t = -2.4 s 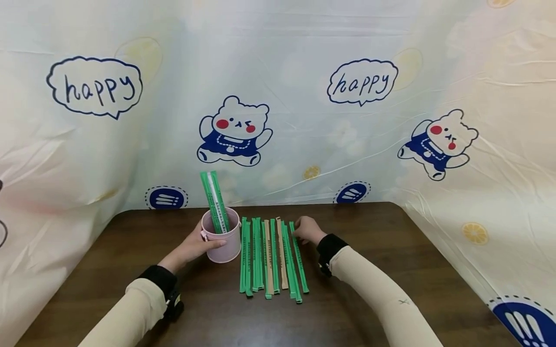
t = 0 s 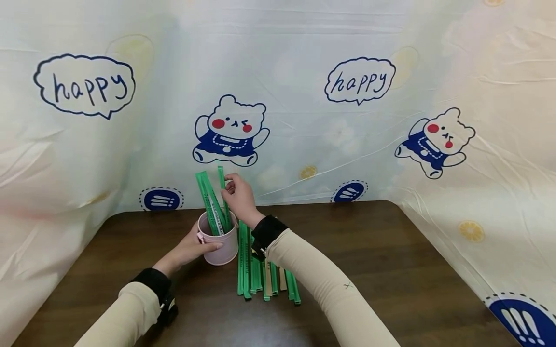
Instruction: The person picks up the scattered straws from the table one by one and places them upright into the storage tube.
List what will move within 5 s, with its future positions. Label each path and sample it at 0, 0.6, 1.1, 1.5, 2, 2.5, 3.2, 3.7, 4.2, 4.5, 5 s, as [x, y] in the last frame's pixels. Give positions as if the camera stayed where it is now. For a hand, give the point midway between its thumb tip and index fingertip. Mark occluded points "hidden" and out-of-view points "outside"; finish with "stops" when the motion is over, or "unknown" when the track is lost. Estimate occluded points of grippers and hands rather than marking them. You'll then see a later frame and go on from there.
green wrapped straw: [292, 277] [292, 277] [292, 277] [292, 277] [292, 277] [292, 277] [300, 266] [303, 256] [303, 229] [299, 214] [285, 188]
right hand: [214, 185] [210, 193] [211, 195] [218, 193] [263, 204] [276, 229] [281, 233] [286, 226] [290, 196] [288, 179] [278, 155]

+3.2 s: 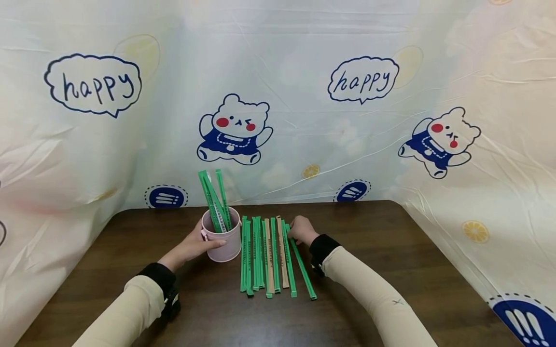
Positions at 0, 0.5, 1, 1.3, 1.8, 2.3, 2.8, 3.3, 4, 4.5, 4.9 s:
green wrapped straw: [301, 261] [304, 252] [305, 226] [301, 211] [287, 185] [256, 169] [235, 182] [230, 200] stops
right hand: [284, 231] [289, 224] [292, 195] [290, 178] [281, 153] [252, 139] [230, 157] [222, 182] [222, 187] [235, 192] [264, 208]

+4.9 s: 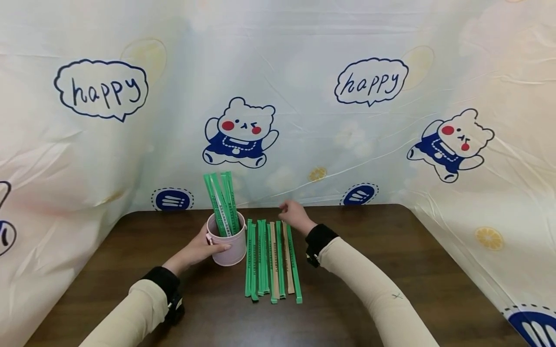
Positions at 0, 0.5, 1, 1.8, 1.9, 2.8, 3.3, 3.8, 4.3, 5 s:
green wrapped straw: [294, 263] [293, 264] [298, 265] [304, 229] [300, 217] [222, 189] [219, 208] stops
right hand: [270, 211] [279, 231] [282, 231] [289, 195] [288, 184] [213, 161] [203, 189] [206, 196] [247, 193] [274, 229]

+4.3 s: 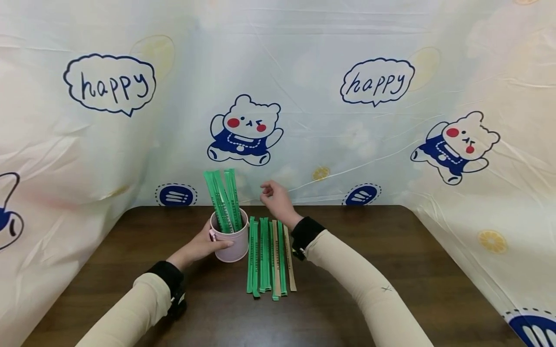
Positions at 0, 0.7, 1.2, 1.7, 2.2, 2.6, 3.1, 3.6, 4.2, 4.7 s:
brown wrapped straw: [289, 257] [289, 254] [291, 254] [300, 245] [266, 174] [229, 186] [213, 202] [214, 206] [211, 201] [211, 201]
right hand: [250, 190] [276, 227] [280, 238] [285, 225] [260, 158] [221, 171] [202, 197] [203, 204] [228, 199] [274, 227]

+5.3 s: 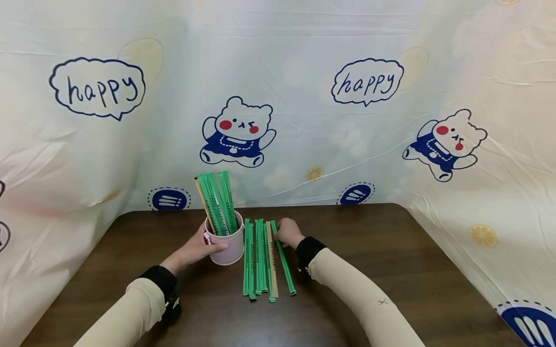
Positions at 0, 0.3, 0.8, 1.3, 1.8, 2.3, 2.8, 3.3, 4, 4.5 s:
green wrapped straw: [283, 257] [287, 256] [277, 208] [246, 175] [233, 168] [213, 205] [207, 204] stops
right hand: [269, 237] [271, 235] [269, 185] [240, 157] [228, 152] [199, 195] [197, 209] [219, 203] [263, 232] [268, 235]

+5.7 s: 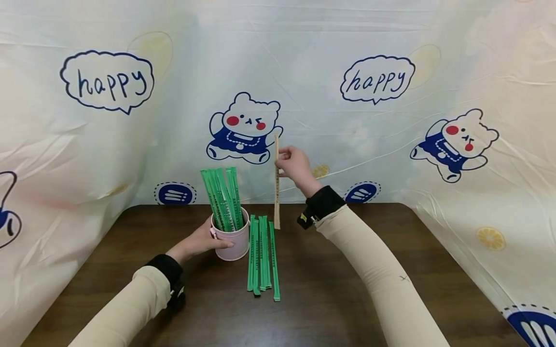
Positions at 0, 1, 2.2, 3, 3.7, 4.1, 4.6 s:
brown wrapped straw: [277, 181] [242, 185] [241, 196] [241, 196] [241, 196] [241, 196] hidden
green wrapped straw: [275, 261] [275, 261] [275, 261] [274, 262] [285, 236] [271, 168] [241, 192]
right hand: [268, 157] [234, 167] [240, 190] [262, 229] [270, 202] [273, 138] [235, 169]

